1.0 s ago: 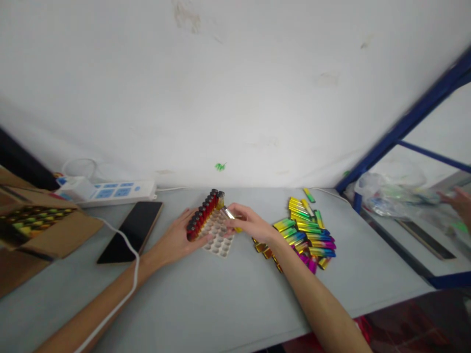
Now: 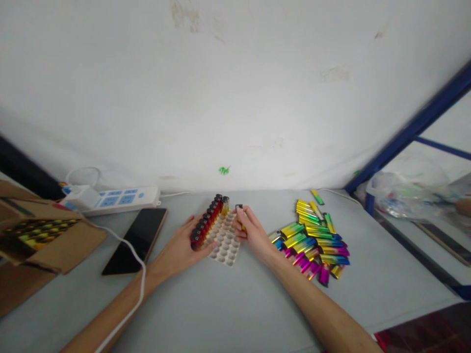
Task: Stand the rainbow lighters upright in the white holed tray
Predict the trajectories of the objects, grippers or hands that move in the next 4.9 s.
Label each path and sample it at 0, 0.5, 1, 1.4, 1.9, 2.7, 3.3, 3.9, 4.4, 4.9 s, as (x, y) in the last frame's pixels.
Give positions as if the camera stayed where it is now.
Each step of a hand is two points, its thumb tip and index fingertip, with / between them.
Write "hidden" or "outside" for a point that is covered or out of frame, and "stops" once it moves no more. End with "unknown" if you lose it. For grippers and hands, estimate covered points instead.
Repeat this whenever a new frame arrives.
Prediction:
gold and silver lighter: (240, 215) (248, 222) (245, 218) (239, 211) (226, 213) (225, 211) stops
gold and silver lighter: hidden hidden hidden hidden hidden hidden hidden (315, 197) (254, 211) (252, 218)
right hand: (238, 209)/(236, 220) (246, 212)/(250, 230) (246, 205)/(236, 211) (237, 207)/(240, 206) (228, 210)/(233, 205) (223, 216)/(226, 214) (257, 199)/(257, 198) (309, 197)/(311, 197) (255, 205)/(254, 207) (243, 213)/(251, 232)

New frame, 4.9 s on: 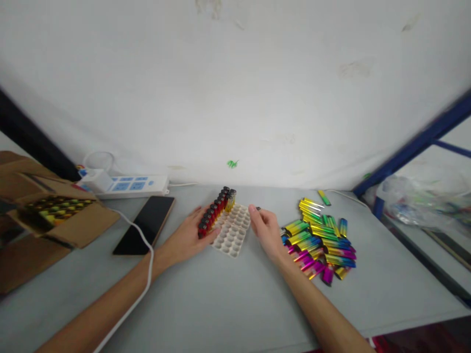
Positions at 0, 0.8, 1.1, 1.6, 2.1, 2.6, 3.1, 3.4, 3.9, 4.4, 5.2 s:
gold and silver lighter: (258, 211) (255, 206) (240, 218) (229, 210) (228, 205) stops
gold and silver lighter: hidden hidden hidden hidden hidden (317, 204) (312, 202) (311, 189) (252, 212) (249, 213) (247, 211)
right hand: (249, 205)/(256, 225) (248, 207)/(246, 213) (237, 213)/(240, 221) (230, 210)/(231, 214) (225, 207)/(230, 207) (279, 189)/(276, 195) (311, 204)/(312, 206) (311, 189)/(309, 189) (248, 199)/(247, 209) (240, 210)/(248, 228) (239, 209)/(241, 219)

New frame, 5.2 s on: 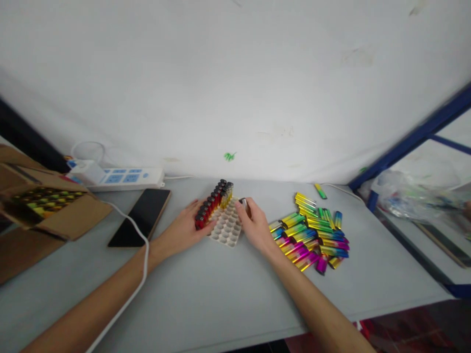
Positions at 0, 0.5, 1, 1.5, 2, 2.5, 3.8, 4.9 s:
gold and silver lighter: (244, 204) (231, 204) (226, 199) (224, 200) stops
gold and silver lighter: hidden hidden hidden hidden hidden hidden (305, 191) (244, 207)
right hand: (236, 202)/(238, 212) (230, 201)/(230, 202) (220, 206)/(223, 206) (218, 210)/(224, 210) (217, 211)/(224, 210) (226, 202)/(233, 204) (308, 191)/(305, 191) (238, 206)/(236, 212)

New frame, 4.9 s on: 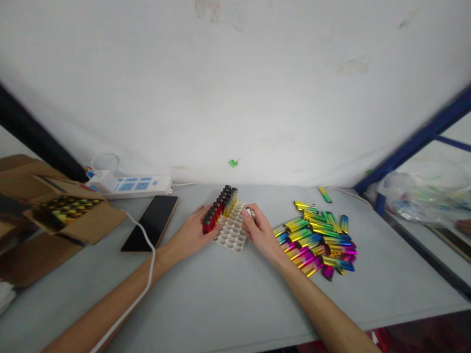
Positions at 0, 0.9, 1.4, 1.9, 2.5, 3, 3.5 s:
gold and silver lighter: (249, 212) (249, 214) (234, 212) (228, 211) (230, 211) (225, 210) (225, 210)
left hand: (221, 224)/(223, 210) (220, 224)/(223, 211) (223, 230)/(225, 211) (222, 249)/(224, 212) (224, 244)/(222, 212) stops
right hand: (243, 211)/(240, 217) (242, 213)/(244, 220) (234, 207)/(240, 217) (223, 215)/(227, 216) (222, 221)/(228, 220) (230, 224)/(228, 222) (229, 223)/(230, 223)

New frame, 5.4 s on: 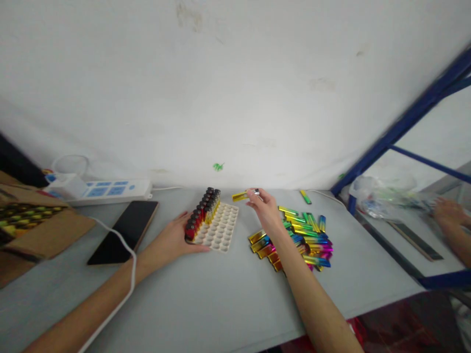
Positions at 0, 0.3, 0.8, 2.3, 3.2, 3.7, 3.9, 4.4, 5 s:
gold and silver lighter: (244, 195) (234, 205) hidden (212, 217) (207, 220) stops
gold and silver lighter: hidden hidden hidden hidden hidden hidden (277, 227) (252, 219) (229, 219)
right hand: (248, 190)/(246, 191) (236, 198)/(235, 201) unknown

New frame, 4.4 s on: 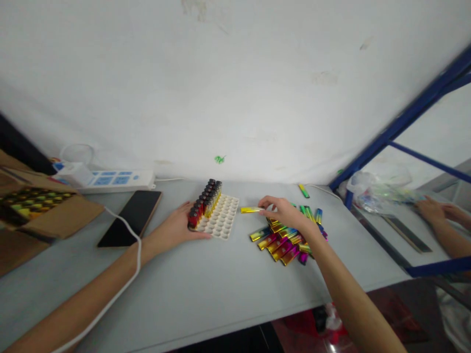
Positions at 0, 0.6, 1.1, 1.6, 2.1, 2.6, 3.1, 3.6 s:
gold and silver lighter: (252, 210) (230, 208) (230, 213) (229, 215) (221, 215) (212, 214) (207, 215) (204, 213)
right hand: (259, 212)/(258, 210) (231, 191)/(221, 197) (217, 206)/(228, 228) (215, 210)/(222, 225) (216, 210)/(223, 222) (206, 217)/(212, 223) (203, 217)/(210, 219) (201, 219)/(208, 220)

